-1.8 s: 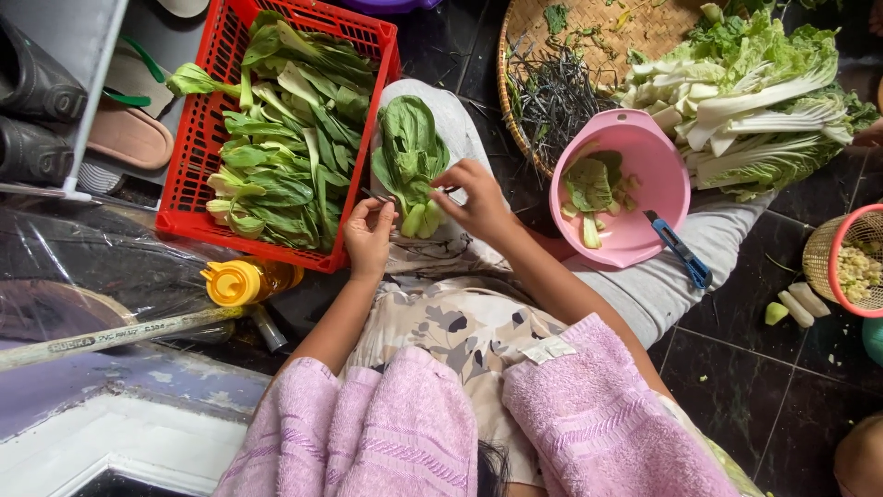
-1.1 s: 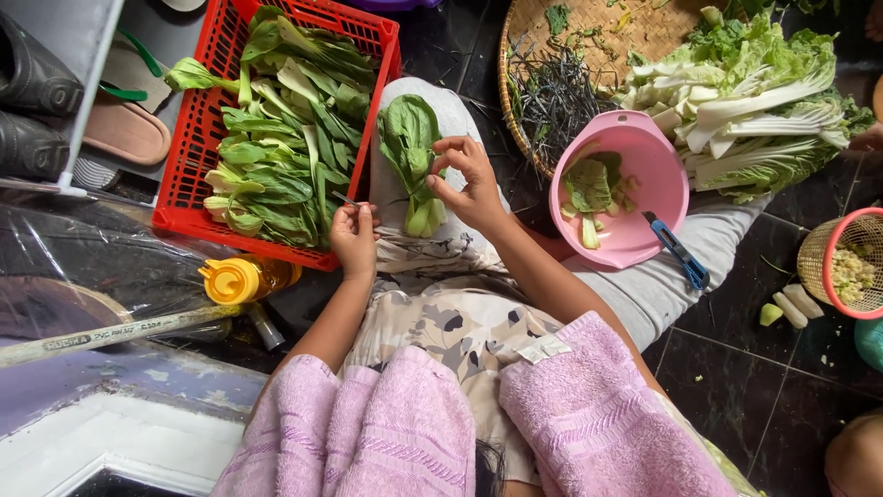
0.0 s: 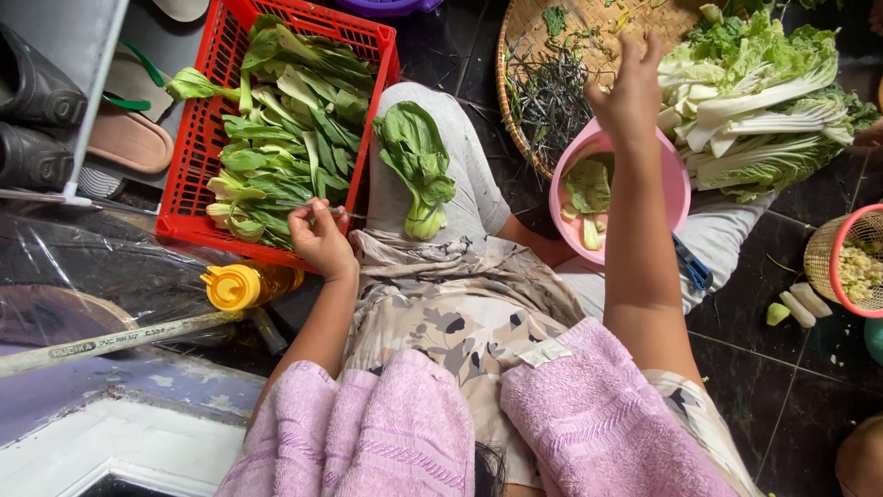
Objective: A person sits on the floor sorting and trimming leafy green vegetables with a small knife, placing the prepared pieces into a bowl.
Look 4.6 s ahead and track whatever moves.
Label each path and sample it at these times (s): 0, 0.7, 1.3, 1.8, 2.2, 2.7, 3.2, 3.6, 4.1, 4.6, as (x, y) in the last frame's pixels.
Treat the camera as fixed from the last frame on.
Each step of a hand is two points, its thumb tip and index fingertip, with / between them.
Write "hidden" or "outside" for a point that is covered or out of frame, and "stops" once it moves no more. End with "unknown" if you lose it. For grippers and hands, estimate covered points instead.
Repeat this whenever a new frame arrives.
small bok choy bundle: (418, 166) (415, 151) (523, 51) (401, 155) (408, 165) stops
thin dark tie strip: (345, 214) (340, 181) (433, 161) (378, 193) (455, 187) (447, 209) (428, 201) (427, 205) (420, 204) (413, 212)
left hand: (317, 204)/(315, 208) (319, 180)/(319, 177) (395, 175)/(392, 174) (388, 195)/(387, 193) (384, 203)/(383, 200) (417, 212)/(419, 207) (422, 214)/(427, 210) (425, 212)/(430, 211) (433, 208)/(432, 190) (425, 199)/(426, 199)
right hand: (590, 83)/(624, 34) (430, 190)/(416, 186) (521, 52)/(519, 58) (427, 197)/(393, 188) (460, 192)/(458, 178) (465, 215)/(457, 207) (438, 195)/(436, 166) (449, 169)/(435, 147) (433, 207)/(430, 202) (444, 219)/(450, 208)

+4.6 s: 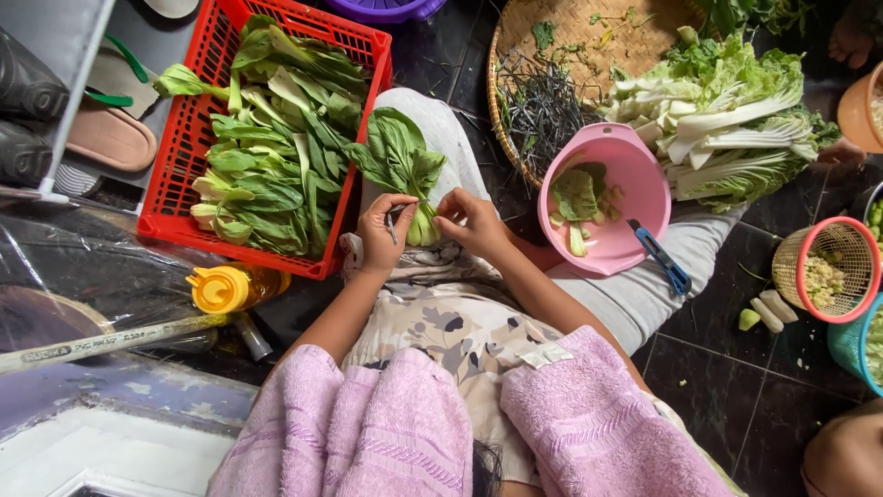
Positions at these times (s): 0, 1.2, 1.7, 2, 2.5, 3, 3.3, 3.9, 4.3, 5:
thin dark tie strip: (404, 215) (417, 209) (421, 214) (416, 220) (417, 206) (411, 212) (406, 222) (416, 208) (418, 209) (423, 212)
left hand: (417, 203)/(418, 202) (420, 213)/(408, 190) (424, 214)/(415, 199) (421, 219)/(414, 206) (419, 212)/(414, 207) (410, 209)/(409, 210) (416, 210)/(413, 210) (403, 208)/(403, 210) (404, 215)/(406, 218) (426, 215)/(426, 212)
right hand: (434, 224)/(441, 212) (417, 206)/(415, 199) (421, 215)/(413, 210) (423, 215)/(405, 208) (421, 199)/(415, 191) (417, 218)/(416, 210) (415, 236)/(424, 213) (431, 208)/(431, 208) (437, 207)/(440, 201) (430, 225)/(433, 213)

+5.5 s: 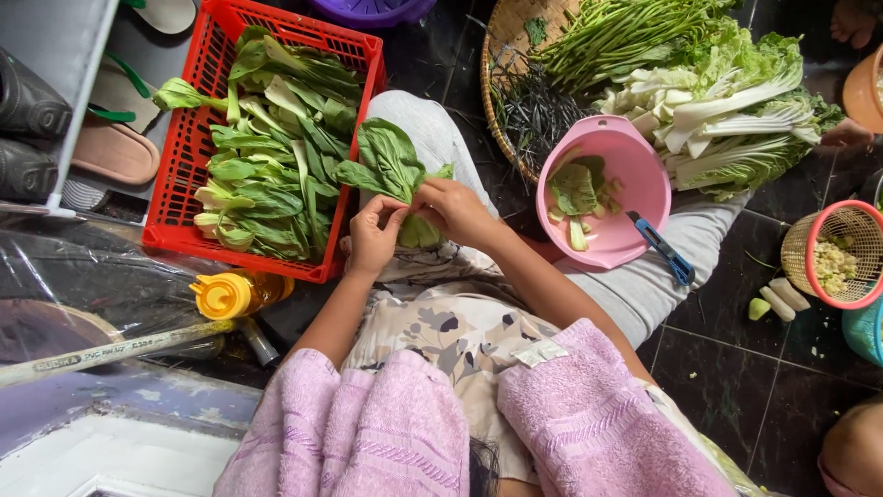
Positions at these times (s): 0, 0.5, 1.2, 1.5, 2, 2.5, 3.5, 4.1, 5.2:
small bok choy bundle: (396, 177) (392, 175) (391, 178) (389, 178) (391, 180) (415, 154) (521, 11) stops
thin dark tie strip: (410, 207) (403, 205) (409, 207) (407, 207) (403, 209) (441, 184) hidden hidden hidden
thin dark tie strip: hidden hidden hidden hidden hidden hidden hidden (537, 90) (426, 209)
left hand: (410, 209)/(409, 208) (402, 208)/(400, 210) (406, 213)/(406, 211) (405, 212)/(407, 210) (388, 203)/(384, 203) (426, 209)/(420, 190) (432, 213)/(429, 194) (427, 205)/(425, 187) (280, 103)/(292, 71)
right hand: (414, 211)/(418, 208) (408, 203)/(410, 204) (411, 206)/(415, 196) (407, 209)/(412, 208) (421, 218)/(426, 212) (441, 216)/(443, 194) (532, 53)/(539, 48) (545, 84)/(549, 80) (465, 219)/(465, 187)

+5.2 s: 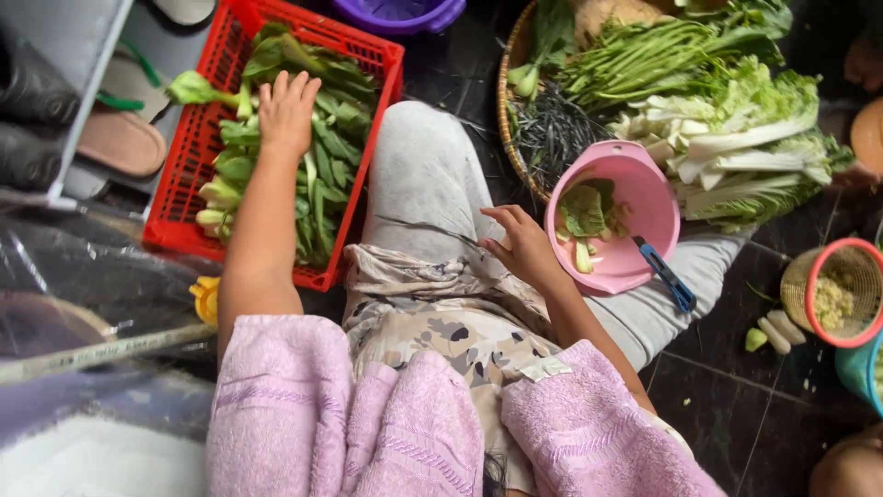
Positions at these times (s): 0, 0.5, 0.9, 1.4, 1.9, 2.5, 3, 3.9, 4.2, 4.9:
handful of bok choy: (306, 108) (306, 108) (304, 93) (301, 88) (289, 87) (224, 59) (209, 75) (386, 153) (386, 156) (334, 177)
left hand: (299, 112)/(314, 81) (269, 122)/(270, 84) (278, 119)/(281, 82) (270, 119)/(282, 84) (258, 114)/(261, 95) (208, 94)/(192, 96) (232, 100)/(249, 86) (400, 193)/(402, 189) (402, 185)/(404, 186) (366, 188)/(366, 184)
right hand: (481, 243)/(483, 211) (502, 257)/(502, 244) (505, 261)/(507, 251) (503, 259)/(507, 249) (499, 258)/(505, 248) (499, 257)/(504, 247) (492, 226)/(491, 214) (440, 180)/(443, 176) (438, 190)/(432, 166) (437, 194)/(435, 162)

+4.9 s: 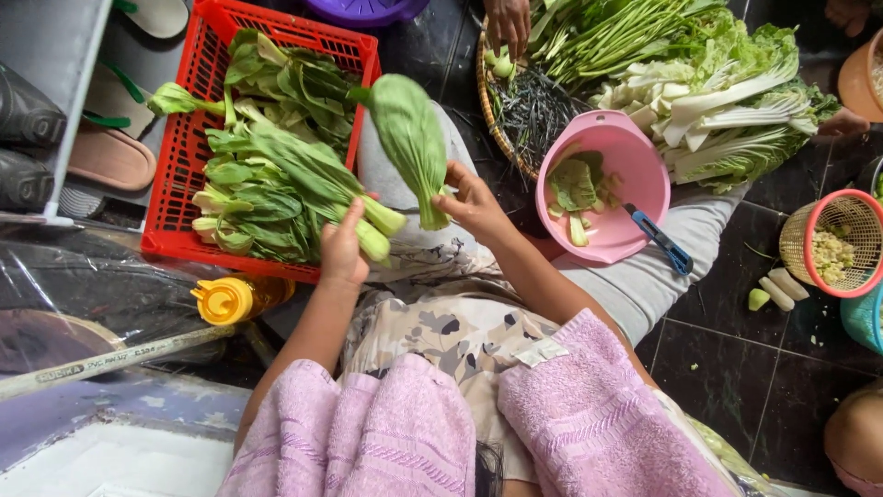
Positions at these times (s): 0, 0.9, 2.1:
handful of bok choy: (324, 191) (353, 222) (334, 201)
single bok choy head: (411, 145) (389, 183) (406, 189)
left hand: (359, 197)/(359, 193) (386, 226)/(374, 213) (376, 214)/(361, 196)
right hand: (429, 198)/(425, 166) (430, 217)/(435, 200) (418, 230)/(432, 217)

